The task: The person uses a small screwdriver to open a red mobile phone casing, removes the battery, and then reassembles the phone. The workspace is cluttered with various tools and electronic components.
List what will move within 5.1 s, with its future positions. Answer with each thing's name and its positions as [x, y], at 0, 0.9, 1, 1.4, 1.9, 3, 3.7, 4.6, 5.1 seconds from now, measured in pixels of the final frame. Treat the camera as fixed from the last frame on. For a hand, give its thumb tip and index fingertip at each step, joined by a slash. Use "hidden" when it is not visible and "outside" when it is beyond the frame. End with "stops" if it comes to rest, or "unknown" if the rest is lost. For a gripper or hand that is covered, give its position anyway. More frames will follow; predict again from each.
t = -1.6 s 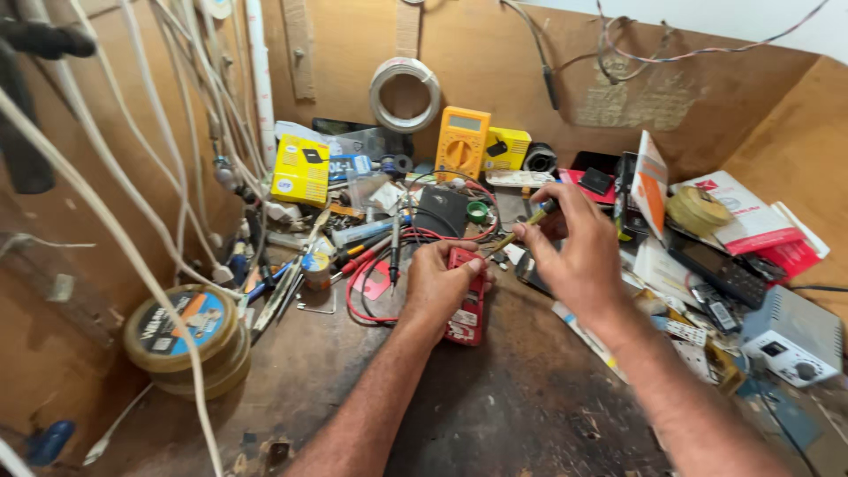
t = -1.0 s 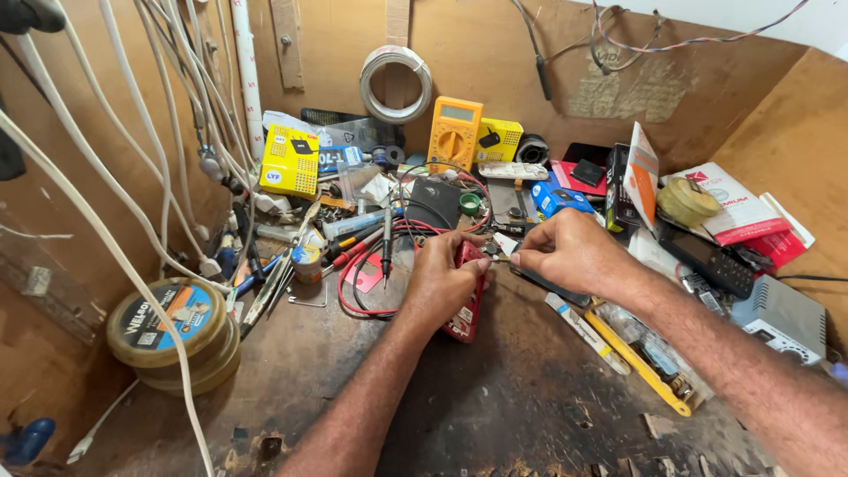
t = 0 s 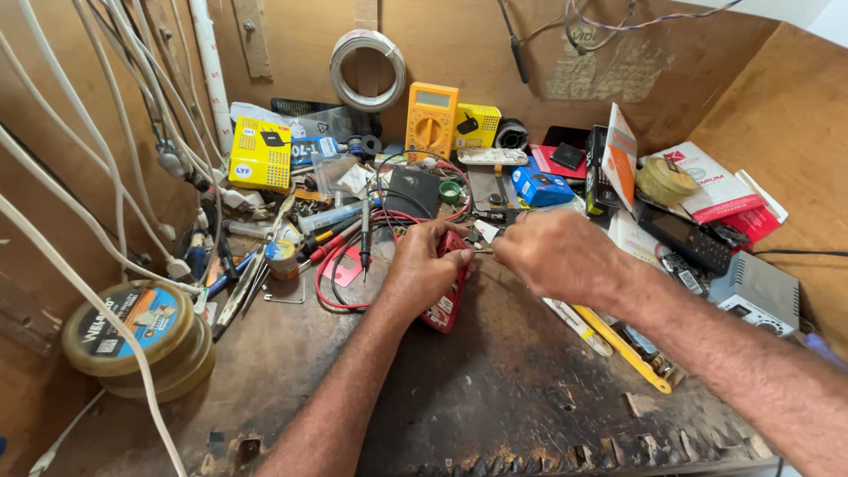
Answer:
red and black mobile phone: [448, 285] [449, 285] [447, 284] [446, 284] [434, 251] [460, 251] [453, 238] [450, 224] [449, 223]
flat metal pry tool with blue and yellow label: [578, 326] [578, 326] [578, 326] [578, 326] hidden [545, 302] [512, 263] [493, 244] [493, 242]
left hand: [471, 252]/[469, 238] [471, 253]/[469, 242] [470, 253]/[469, 241] [473, 251]/[473, 237] [410, 209]/[443, 210] [463, 226]/[450, 220] [458, 214]/[439, 186] [455, 195]/[440, 183] [453, 198]/[439, 186]
right hand: [510, 260]/[514, 255] [503, 259]/[497, 253] [496, 266]/[495, 251] [500, 256]/[508, 255] [509, 266]/[514, 264] [542, 315]/[569, 313] [508, 267]/[505, 244] [491, 247]/[490, 230] [489, 252]/[485, 238]

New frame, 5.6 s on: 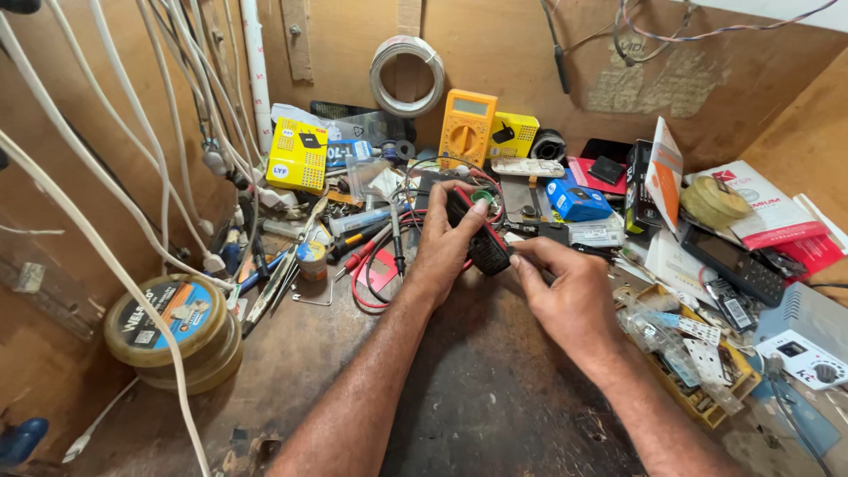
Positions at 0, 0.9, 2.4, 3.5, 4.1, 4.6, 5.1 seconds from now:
red and black mobile phone: [478, 233] [480, 237] [481, 252] stops
flat metal pry tool with blue and yellow label: [521, 256] [522, 253] hidden [497, 234] [502, 240] [497, 235] [487, 221]
left hand: [482, 208]/[471, 196] [484, 209]/[474, 196] [461, 202]/[471, 208] [463, 205]/[472, 198] [509, 259]/[485, 207] [497, 253]/[483, 200] [501, 250]/[481, 202]
right hand: [515, 263]/[514, 247] [517, 257]/[519, 242] [493, 239]/[491, 225] [491, 234]/[490, 231] [498, 239]/[493, 234] [494, 235]/[494, 226] [481, 221]/[482, 204]

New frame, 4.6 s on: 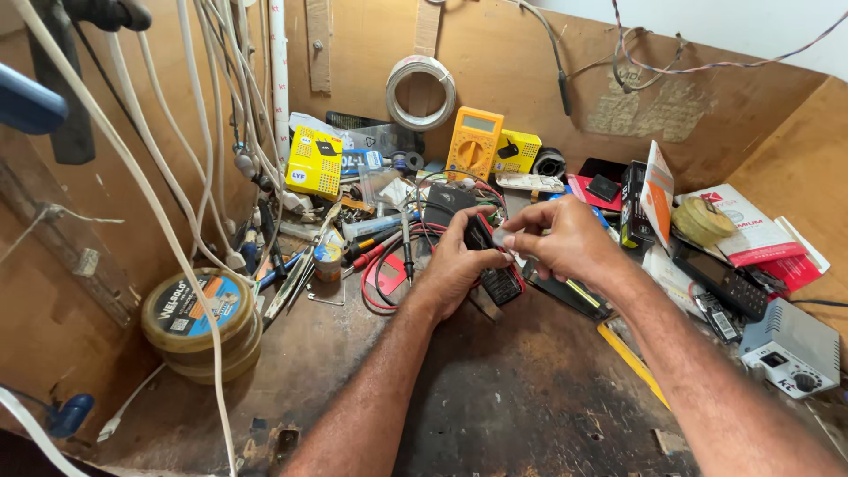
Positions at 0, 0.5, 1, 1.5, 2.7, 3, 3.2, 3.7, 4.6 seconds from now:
red and black mobile phone: [494, 262] [495, 262] [496, 264] [495, 264] [504, 244] [522, 259] [529, 268] [530, 247] [499, 259]
flat metal pry tool with blue and yellow label: [507, 242] [499, 229] [502, 231] [511, 241] [561, 299] [581, 287] [587, 280] [561, 291] [521, 241]
left hand: [507, 259]/[494, 210] [511, 257]/[491, 212] [509, 262]/[493, 209] [507, 261]/[493, 208] [483, 217]/[481, 204] [507, 243]/[506, 230] [518, 269]/[526, 254] [515, 252]/[511, 238] [483, 210]/[480, 211]
right hand: [505, 242]/[505, 235] [494, 229]/[495, 213] [497, 230]/[496, 226] [498, 230]/[497, 227] [549, 254]/[541, 265] [566, 243]/[568, 255] [577, 230]/[579, 249] [539, 249]/[545, 265] [524, 236]/[520, 225]

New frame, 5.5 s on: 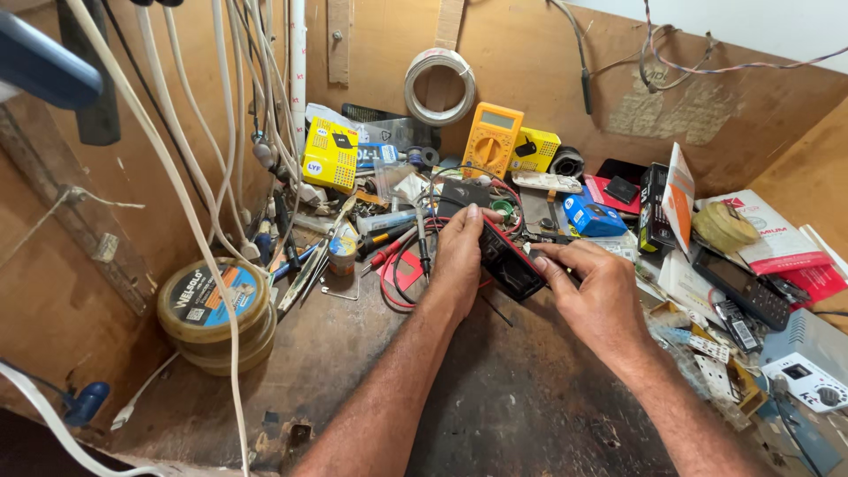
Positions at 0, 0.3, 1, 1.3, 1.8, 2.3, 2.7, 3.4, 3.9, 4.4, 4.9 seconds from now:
red and black mobile phone: [509, 261] [509, 262] [509, 261] [508, 262] [506, 263] [513, 265] [514, 267] [505, 270] [507, 262] [509, 261] [550, 253]
flat metal pry tool with blue and yellow label: [539, 257] [538, 259] [537, 257] [538, 258] [531, 247] [525, 236] hidden hidden [551, 272] [561, 283] [613, 274]
left hand: [472, 207]/[499, 220] [473, 208]/[499, 221] [473, 208]/[499, 221] [473, 209]/[498, 220] [475, 207]/[499, 219] [481, 215]/[504, 219] [482, 217]/[503, 222] [475, 217]/[494, 221] [468, 213]/[486, 216] [466, 207]/[485, 216] [543, 252]/[535, 232]
right hand: [540, 263]/[539, 247] [536, 267]/[536, 249] [536, 267]/[535, 250] [537, 269]/[536, 250] [521, 264]/[516, 246] [524, 240]/[522, 225] [511, 230]/[509, 215] [504, 251]/[503, 231] [551, 280]/[549, 263] [524, 287]/[543, 271] [589, 244]/[597, 261]

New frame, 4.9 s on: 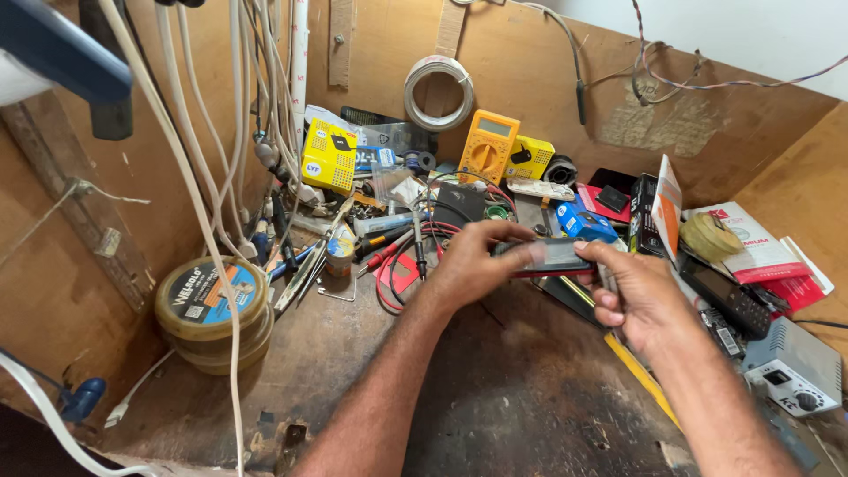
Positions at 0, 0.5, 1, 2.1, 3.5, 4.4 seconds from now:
red and black mobile phone: [546, 257] [514, 233] [488, 240] [482, 242] [487, 242] [495, 250]
flat metal pry tool with blue and yellow label: [607, 278] [578, 291] [535, 263] [527, 260] [526, 295] [548, 315]
left hand: [539, 256]/[532, 236] [535, 245]/[497, 215] [505, 219]/[485, 213] [515, 228]/[453, 214] [508, 237]/[461, 213] [480, 235]/[461, 227]
right hand: [584, 249]/[592, 266] [575, 252]/[549, 263] [533, 269]/[533, 256] [527, 260]/[526, 253] [521, 280]/[518, 282] [535, 283]/[533, 291]

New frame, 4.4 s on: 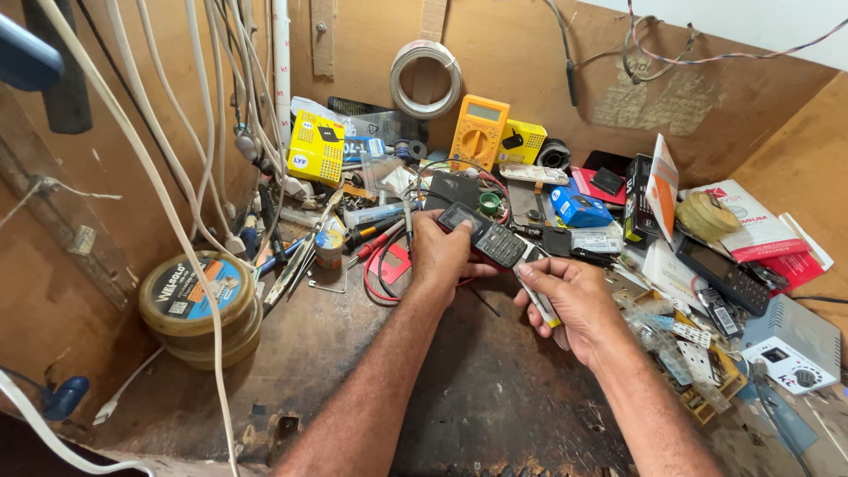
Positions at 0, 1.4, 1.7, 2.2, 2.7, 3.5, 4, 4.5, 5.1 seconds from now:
red and black mobile phone: [485, 236] [514, 233] [538, 238] [527, 237] [511, 250] [499, 257] stops
flat metal pry tool with blue and yellow label: [539, 299] [564, 297] [602, 284] [591, 258] [566, 269] [540, 230] [531, 225] [519, 224] [511, 217]
left hand: [469, 222]/[450, 214] [488, 226]/[472, 225] [508, 225]/[472, 206] [546, 275]/[538, 198] [542, 255]/[500, 199] [526, 249]/[472, 209] stops
right hand: [525, 268]/[523, 276] [542, 253]/[539, 261] [572, 240]/[573, 251] [546, 224]/[556, 240] [573, 213]/[539, 237] [536, 232]/[532, 222] [528, 226]/[527, 215] [517, 225]/[519, 211] [510, 219]/[513, 206]

